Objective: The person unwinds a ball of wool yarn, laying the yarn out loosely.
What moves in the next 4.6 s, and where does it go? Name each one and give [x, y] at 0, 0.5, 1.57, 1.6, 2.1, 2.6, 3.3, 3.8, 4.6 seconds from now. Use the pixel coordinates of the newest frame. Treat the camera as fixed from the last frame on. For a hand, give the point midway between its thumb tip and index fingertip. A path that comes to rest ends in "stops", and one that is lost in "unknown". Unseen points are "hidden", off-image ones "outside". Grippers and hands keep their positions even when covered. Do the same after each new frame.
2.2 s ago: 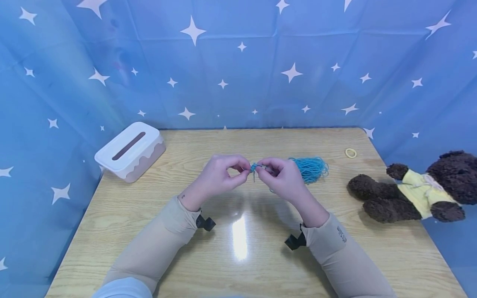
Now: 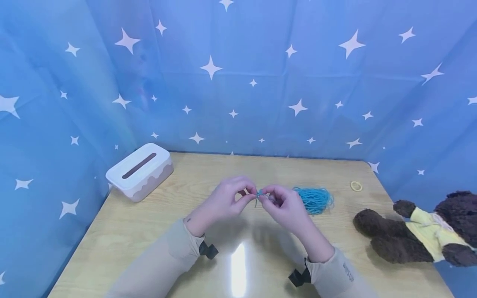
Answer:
right hand: [266, 199] [268, 196] [269, 196] [268, 197] [270, 196] [273, 194] [289, 187] [293, 185] [277, 189]

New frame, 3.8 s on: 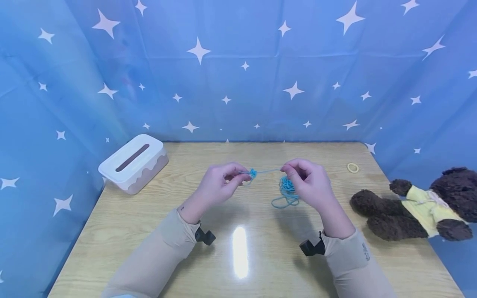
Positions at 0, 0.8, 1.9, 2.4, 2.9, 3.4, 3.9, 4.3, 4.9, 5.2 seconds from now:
blue wool yarn: [253, 174] [254, 178] [254, 185] [254, 186] [257, 188] [257, 185] [256, 189] [254, 185] [254, 181] [250, 177]
left hand: [255, 177] [256, 179] [260, 181] [261, 181] [262, 188] [261, 186] [260, 190] [254, 185] [255, 181] [248, 177]
right hand: [289, 170] [274, 175] [265, 188] [264, 188] [266, 189] [268, 188] [266, 191] [271, 188] [273, 186] [274, 185]

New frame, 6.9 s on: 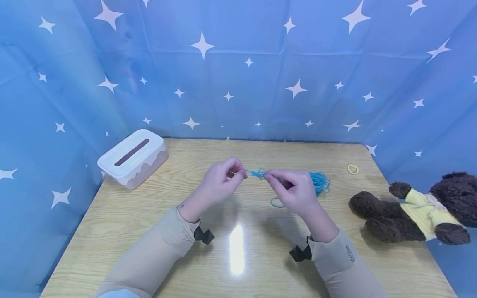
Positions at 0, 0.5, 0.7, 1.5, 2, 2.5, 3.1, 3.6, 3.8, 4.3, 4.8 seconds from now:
blue wool yarn: [258, 174] [258, 180] [258, 180] [260, 181] [259, 183] [257, 185] [257, 178] [256, 183] [256, 184] [253, 177] [249, 173]
left hand: [250, 175] [262, 183] [259, 182] [263, 184] [265, 192] [264, 190] [258, 179] [267, 183] [263, 186] [260, 180] [253, 172]
right hand: [271, 179] [268, 180] [267, 181] [270, 179] [263, 184] [261, 184] [270, 178] [267, 181] [267, 182] [291, 166] [333, 149]

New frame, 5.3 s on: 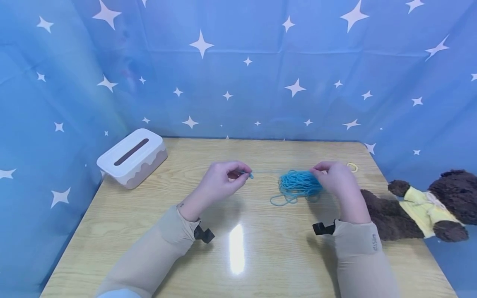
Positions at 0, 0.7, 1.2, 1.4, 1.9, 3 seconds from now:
blue wool yarn: [250, 174] [255, 179] [256, 171] [258, 170] [259, 166] [257, 176]
left hand: [255, 176] [259, 180] [256, 178] [253, 175] [245, 174] [255, 176]
right hand: [317, 169] [264, 179] [285, 169] [297, 164] [311, 156] [271, 176]

